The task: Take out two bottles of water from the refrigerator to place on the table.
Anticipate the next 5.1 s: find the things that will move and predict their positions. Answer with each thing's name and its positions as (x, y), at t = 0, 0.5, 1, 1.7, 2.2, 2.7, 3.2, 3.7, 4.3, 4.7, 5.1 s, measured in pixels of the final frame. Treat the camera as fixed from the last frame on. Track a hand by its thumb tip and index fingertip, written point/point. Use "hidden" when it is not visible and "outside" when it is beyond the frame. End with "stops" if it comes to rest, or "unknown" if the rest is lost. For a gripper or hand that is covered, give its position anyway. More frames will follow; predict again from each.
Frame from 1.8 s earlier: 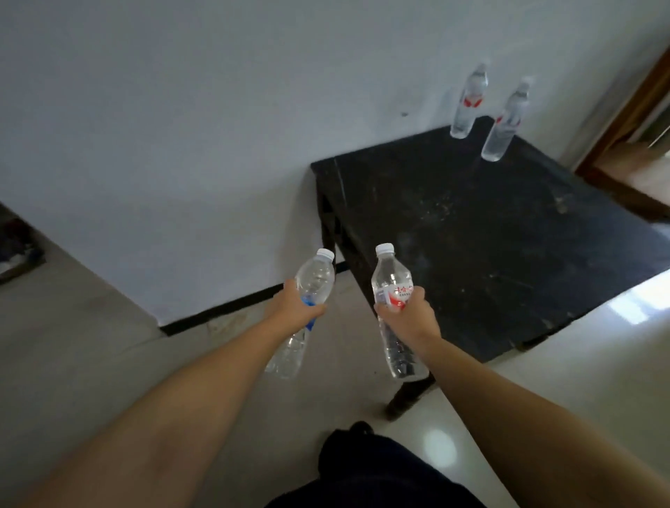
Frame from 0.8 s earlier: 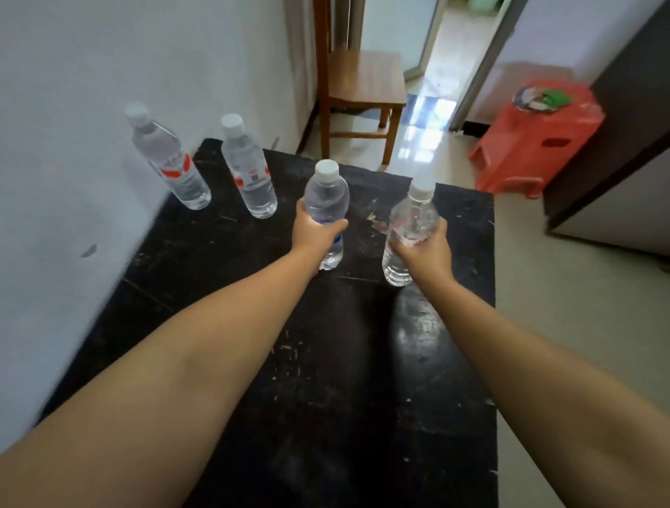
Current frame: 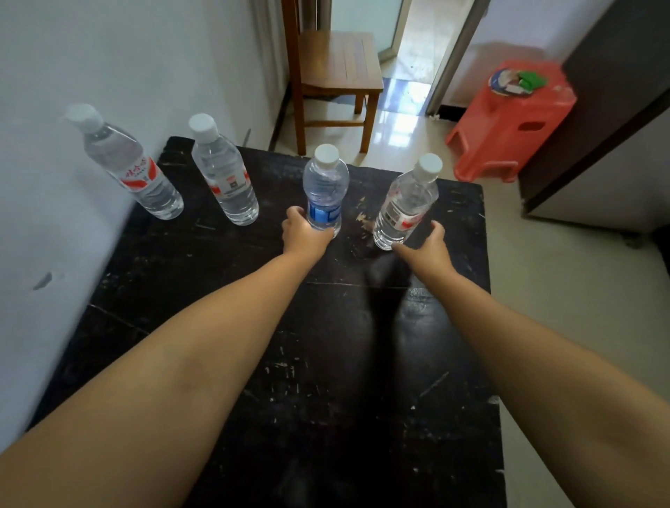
left hand: (335, 227)/(303, 211) (330, 358)/(316, 339) outside outside outside outside outside outside outside outside outside
right hand: (392, 242)/(432, 220) (400, 368)/(402, 335) outside outside outside outside outside outside outside outside outside

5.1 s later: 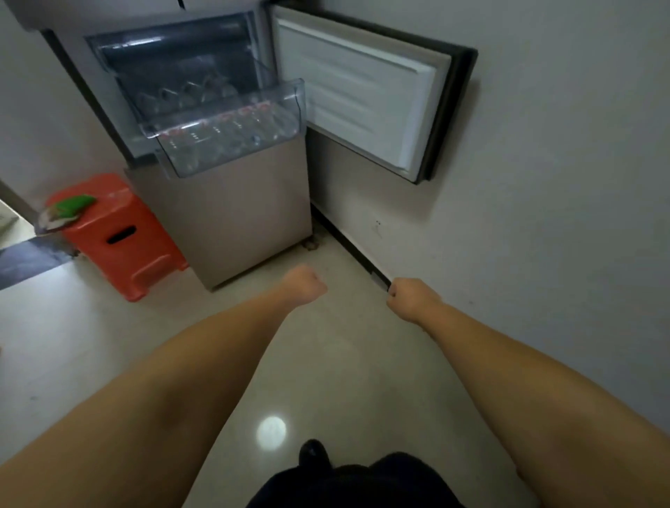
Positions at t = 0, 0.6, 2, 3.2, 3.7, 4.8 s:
red-label water bottle: hidden (215, 66) (198, 84) (215, 101) (217, 99) (241, 36)
red-label water bottle: hidden (233, 61) (217, 69) (237, 78) (240, 81) (264, 39)
left hand: (320, 287)/(319, 294) (284, 159)/(285, 166) (225, 107)/(203, 92) (217, 99)/(209, 97) (223, 98)/(212, 104) (263, 48)/(270, 62)
right hand: (395, 298)/(394, 303) (322, 148)/(323, 155) (218, 90)/(227, 97) (226, 87)/(242, 101) (230, 95)/(240, 103) (274, 48)/(274, 69)

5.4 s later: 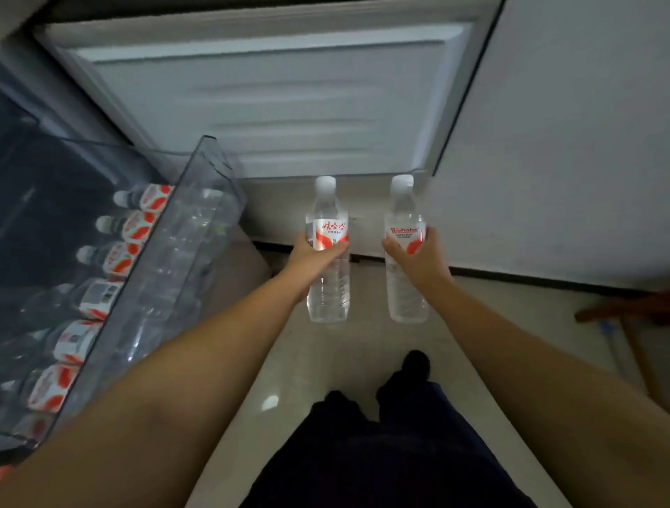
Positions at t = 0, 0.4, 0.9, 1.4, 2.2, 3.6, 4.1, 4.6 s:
red-label water bottle: (328, 251) (479, 266) (664, 286) outside outside hidden hidden hidden
red-label water bottle: (405, 251) (558, 308) outside outside outside hidden hidden hidden
left hand: (351, 246)/(331, 241) (500, 273)/(473, 251) outside/(659, 275) outside outside unknown
right hand: (381, 240)/(405, 236) (543, 288)/(567, 292) outside outside outside unknown

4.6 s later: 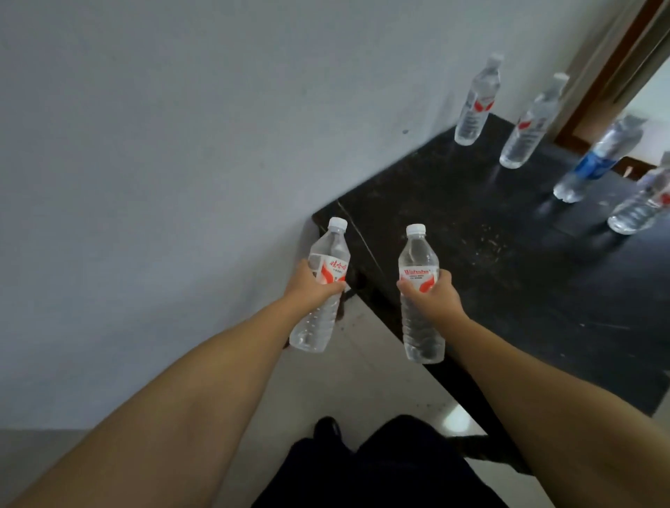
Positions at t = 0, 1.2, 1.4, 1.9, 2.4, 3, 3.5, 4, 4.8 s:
red-label water bottle: (321, 286) (447, 116) (448, 116) (445, 120) (444, 122) (444, 122) hidden hidden hidden
red-label water bottle: (421, 294) (497, 140) (497, 140) (495, 141) (495, 141) (495, 141) hidden hidden hidden
left hand: (344, 282)/(317, 264) (460, 127)/(444, 113) (456, 129)/(443, 113) (447, 140)/(431, 121) (422, 193)/(417, 185) (331, 252)/(329, 255) (189, 472)/(193, 478) outside outside
right hand: (401, 279)/(433, 270) (480, 139)/(512, 137) (480, 139)/(513, 138) (472, 161)/(509, 162) (452, 200)/(456, 204) (378, 252)/(379, 250) (244, 398)/(239, 378) outside outside

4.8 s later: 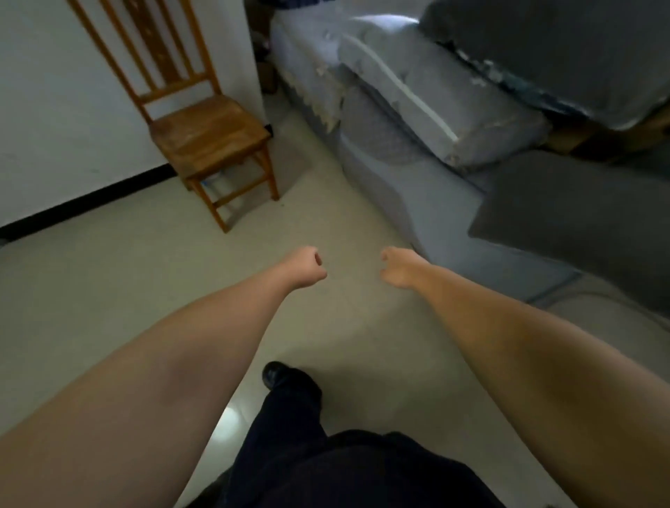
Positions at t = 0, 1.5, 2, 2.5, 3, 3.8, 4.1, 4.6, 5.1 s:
left hand: (323, 270)/(319, 268) outside outside outside outside outside outside outside outside
right hand: (385, 269)/(386, 258) outside outside outside outside outside outside outside outside

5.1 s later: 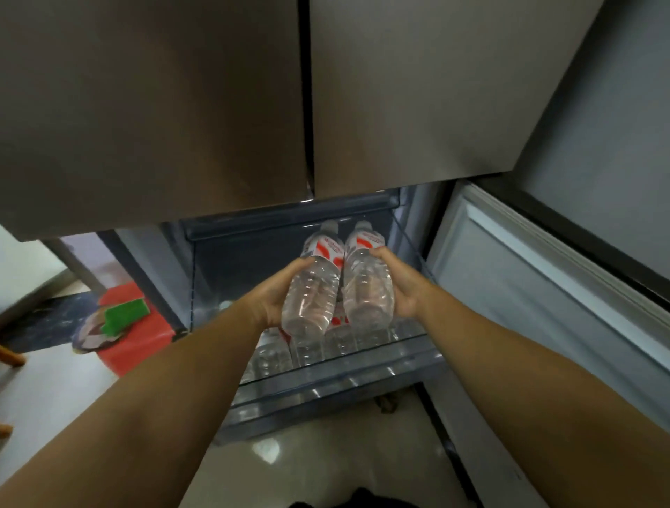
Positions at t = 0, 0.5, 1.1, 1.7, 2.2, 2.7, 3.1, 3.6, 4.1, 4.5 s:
red-label water bottle: (315, 281) (368, 309) outside outside hidden hidden hidden hidden hidden hidden
red-label water bottle: (367, 278) (428, 322) outside outside hidden hidden hidden hidden hidden hidden
left hand: (320, 260)/(335, 280) (384, 281)/(395, 304) outside outside unknown
right hand: (359, 251)/(345, 271) (431, 290)/(408, 291) outside outside unknown

